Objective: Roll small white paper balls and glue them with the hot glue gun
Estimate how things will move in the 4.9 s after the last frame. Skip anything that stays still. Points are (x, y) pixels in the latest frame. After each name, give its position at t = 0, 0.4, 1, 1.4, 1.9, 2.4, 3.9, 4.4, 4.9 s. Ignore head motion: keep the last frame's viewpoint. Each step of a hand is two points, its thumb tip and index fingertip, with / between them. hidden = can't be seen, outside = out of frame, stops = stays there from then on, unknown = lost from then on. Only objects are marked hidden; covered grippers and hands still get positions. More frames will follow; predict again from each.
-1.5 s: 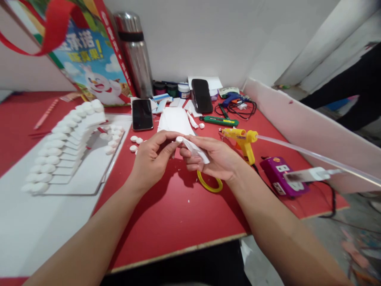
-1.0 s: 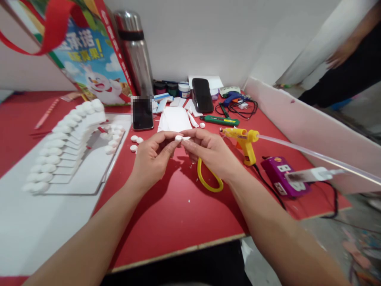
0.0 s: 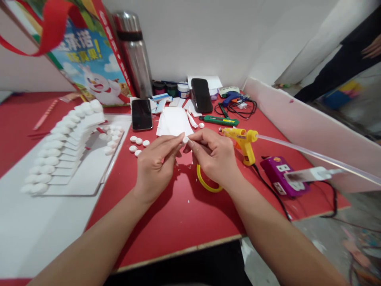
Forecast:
left hand: (181, 146)/(189, 135) (182, 146)/(192, 135) (181, 141)/(183, 140) (179, 141)/(182, 138) (182, 144)/(185, 139) (177, 141)/(185, 137) (182, 143)/(187, 134) (179, 142)/(181, 138) (181, 141)/(182, 138)
right hand: (188, 142)/(186, 147) (186, 143)/(186, 149) (183, 143)/(187, 145) (181, 143)/(185, 149) (186, 144)/(186, 148) (190, 125)/(182, 140) (186, 143)/(181, 152) (192, 124)/(180, 145) (188, 135)/(185, 144)

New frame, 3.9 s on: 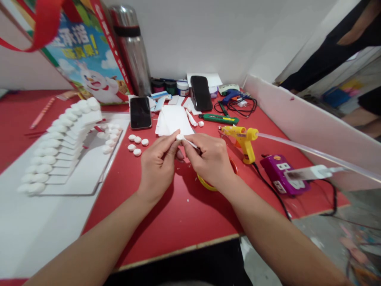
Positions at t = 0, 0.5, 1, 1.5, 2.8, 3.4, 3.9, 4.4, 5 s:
left hand: (181, 142)/(186, 132) (179, 141)/(180, 137) (180, 140)/(181, 136) (181, 140)/(180, 135) (179, 145)/(182, 134) (178, 139)/(181, 135) (178, 143)/(180, 133) (180, 143)/(181, 136) (178, 142)/(179, 137)
right hand: (185, 142)/(180, 151) (191, 122)/(179, 143) (187, 134)/(184, 143) (185, 141)/(185, 146) (184, 142)/(182, 149) (181, 141)/(182, 139) (183, 143)/(180, 150) (184, 142)/(181, 146) (188, 133)/(184, 140)

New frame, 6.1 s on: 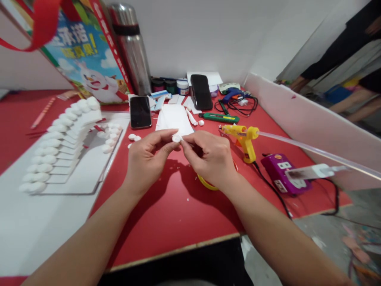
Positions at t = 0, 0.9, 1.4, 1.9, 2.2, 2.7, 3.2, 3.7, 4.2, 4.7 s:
left hand: (177, 142)/(178, 132) (181, 145)/(183, 136) (182, 141)/(182, 136) (181, 142)/(180, 135) (180, 146)/(179, 143) (180, 144)/(179, 145) (180, 145)/(177, 129) (182, 150)/(186, 143) (173, 139)/(174, 140) (180, 144)/(178, 140)
right hand: (184, 142)/(182, 149) (185, 141)/(181, 145) (185, 139)/(185, 143) (186, 143)/(181, 147) (186, 145)/(181, 153) (181, 146)/(174, 148) (182, 141)/(175, 139) (182, 145)/(181, 149) (187, 130)/(186, 136) (187, 146)/(185, 150)

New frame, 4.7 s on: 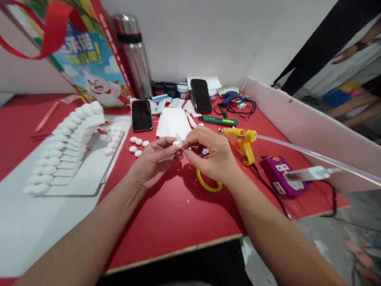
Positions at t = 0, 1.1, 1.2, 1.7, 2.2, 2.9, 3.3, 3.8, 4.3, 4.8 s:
white paper ball with a twisted tail: (177, 144) (171, 151) (168, 152) (175, 151) (177, 143) (166, 132) (162, 129) (163, 129) (165, 131) (179, 145)
yellow hot glue gun: (243, 140) (243, 140) (243, 140) (243, 140) (238, 137) (208, 118) (212, 126) (210, 129) (209, 130) (225, 122)
left hand: (181, 147)/(179, 143) (176, 156)/(179, 153) (175, 157)/(175, 155) (180, 155)/(181, 154) (180, 147)/(179, 145) (170, 134)/(164, 132) (161, 130)/(163, 130) (164, 131)/(165, 131) (165, 132)/(166, 131) (182, 148)/(182, 146)
right hand: (187, 149)/(185, 152) (216, 122)/(206, 117) (213, 132)/(201, 123) (255, 180)/(255, 178) (232, 149)/(240, 156) (196, 128)/(195, 140) (203, 133)/(200, 143) (201, 136)/(199, 147) (201, 137)/(199, 148) (214, 127)/(211, 137)

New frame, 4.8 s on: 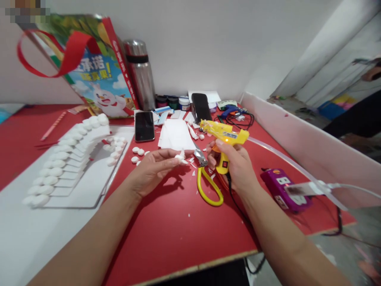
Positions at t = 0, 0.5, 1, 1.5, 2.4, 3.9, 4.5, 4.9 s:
white paper ball with a twisted tail: (181, 157) (170, 147) stops
yellow hot glue gun: (225, 137) (212, 146) (208, 150) (209, 149) (207, 149) (211, 149) stops
left hand: (183, 161)/(184, 158) (173, 149)/(168, 146) (177, 150)/(171, 147) (178, 153)/(171, 148) (175, 150)/(172, 149) (174, 153)/(172, 151) (174, 150)/(172, 148) (174, 151)/(173, 148)
right hand: (215, 141)/(212, 150) (206, 151)/(207, 167) (201, 156)/(208, 174) (202, 154)/(210, 174) (199, 156)/(206, 172) stops

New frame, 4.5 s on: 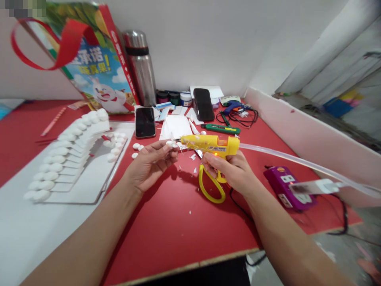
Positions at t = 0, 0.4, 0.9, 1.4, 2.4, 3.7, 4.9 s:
white paper ball with a twisted tail: (170, 144) (171, 144) (172, 145) (177, 149) (185, 157) stops
yellow hot glue gun: (214, 147) (213, 146) (214, 145) (229, 136) (246, 149) stops
left hand: (175, 146)/(173, 144) (175, 147)/(174, 144) (175, 148)/(174, 145) (179, 153)/(179, 148) (189, 159)/(183, 153) (191, 164)/(186, 160) (189, 161)/(185, 159)
right hand: (204, 156)/(209, 170) (204, 155)/(210, 170) (205, 152)/(211, 167) (218, 141)/(221, 153) (253, 179)/(256, 168) (193, 154)/(190, 155) (192, 154)/(190, 154)

